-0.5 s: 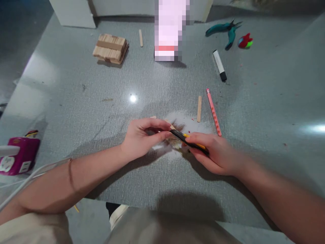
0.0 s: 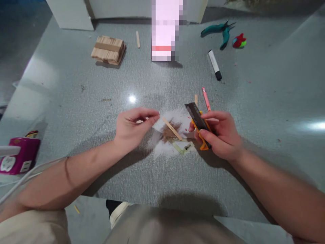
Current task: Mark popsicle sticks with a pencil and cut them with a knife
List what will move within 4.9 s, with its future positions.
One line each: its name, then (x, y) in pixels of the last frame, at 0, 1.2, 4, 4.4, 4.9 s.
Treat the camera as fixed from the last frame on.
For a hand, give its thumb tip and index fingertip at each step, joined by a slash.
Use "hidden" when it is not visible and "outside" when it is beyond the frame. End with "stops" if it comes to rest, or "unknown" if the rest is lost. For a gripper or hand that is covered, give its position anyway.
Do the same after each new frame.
yellow and black utility knife: (199, 125) (219, 97) hidden (210, 96) (216, 90)
pink pencil: (208, 105) (208, 103) hidden (215, 109) (204, 103)
wooden popsicle stick: (172, 129) (180, 133) (170, 125) (171, 127) (174, 125)
left hand: (157, 114)/(154, 113) (176, 144)/(179, 132) (179, 154)/(179, 145) (176, 165)/(181, 146) (174, 151)/(176, 140)
right hand: (196, 130)/(197, 121) (192, 113)/(200, 108) unknown

